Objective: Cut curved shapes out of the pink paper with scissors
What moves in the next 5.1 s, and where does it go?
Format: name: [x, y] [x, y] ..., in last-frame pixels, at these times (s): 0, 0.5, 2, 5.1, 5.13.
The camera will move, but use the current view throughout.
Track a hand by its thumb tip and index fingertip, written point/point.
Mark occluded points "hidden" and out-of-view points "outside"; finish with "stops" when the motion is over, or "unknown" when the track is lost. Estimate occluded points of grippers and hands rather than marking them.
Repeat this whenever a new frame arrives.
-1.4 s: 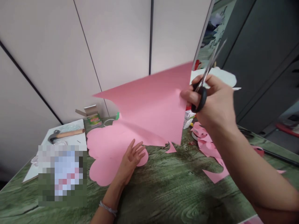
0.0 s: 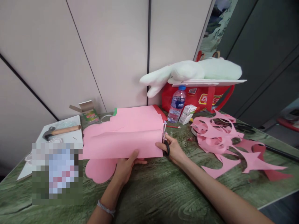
large pink paper sheet: [125, 144] [116, 143] [121, 157] [136, 145] [136, 145]
black-handled scissors: [165, 142] [161, 158] [160, 157] [169, 154] [169, 154]
left hand: [139, 149]/[139, 150] [132, 143]/[129, 141] [141, 152]/[142, 151] [153, 158]/[155, 153] [153, 158]/[154, 152]
right hand: [156, 144]/[156, 136] [151, 166]/[151, 156] [151, 161]/[151, 157] [160, 152]/[158, 142] [160, 152]/[158, 142]

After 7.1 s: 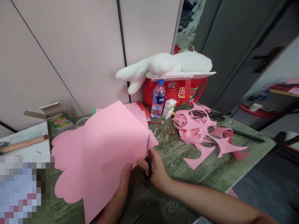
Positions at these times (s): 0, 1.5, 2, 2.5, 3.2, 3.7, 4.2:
left hand: [130, 160]/[135, 154] [120, 160]/[112, 156] unknown
right hand: [136, 159]/[137, 147] [134, 164]/[134, 144] [134, 165]/[134, 141] [133, 164]/[134, 147] [133, 163]/[134, 150] [132, 162]/[137, 153] [131, 166]/[134, 159]

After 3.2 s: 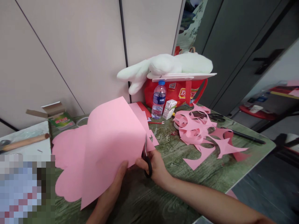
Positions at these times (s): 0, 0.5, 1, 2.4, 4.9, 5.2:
left hand: [122, 159]/[111, 150] [122, 157]/[117, 152] [122, 158]/[115, 152] [119, 159]/[108, 152] unknown
right hand: [133, 163]/[134, 149] [132, 161]/[137, 153] [131, 165]/[135, 159] [133, 164]/[139, 151] [131, 165]/[137, 147] [131, 165]/[137, 148]

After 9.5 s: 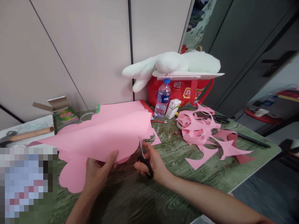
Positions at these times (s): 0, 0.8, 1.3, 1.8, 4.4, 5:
large pink paper sheet: [106, 137] [106, 141] [106, 140] [109, 139] [113, 137] [115, 135]
left hand: [118, 150]/[114, 164] [127, 155]/[127, 169] [127, 156]/[126, 169] [126, 155]/[125, 167] [125, 156]/[120, 174] [123, 154]/[119, 171]

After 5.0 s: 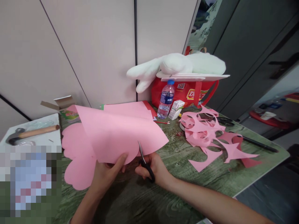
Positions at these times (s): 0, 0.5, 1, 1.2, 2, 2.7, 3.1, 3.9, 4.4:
large pink paper sheet: [119, 134] [114, 128] [119, 131] [123, 134] [124, 138] [123, 139] [123, 139] [124, 136] [124, 136]
left hand: [127, 153]/[123, 169] [121, 150]/[121, 148] [123, 150]/[119, 146] [126, 150]/[122, 147] [127, 155]/[122, 149] [127, 155]/[122, 149] [127, 155]/[121, 147] [126, 155]/[123, 151] [126, 155]/[124, 154]
right hand: [132, 171]/[137, 169] [130, 178]/[131, 169] [132, 174]/[133, 166] [134, 173]/[134, 166] [134, 173]/[140, 165] [134, 172]/[138, 166] stops

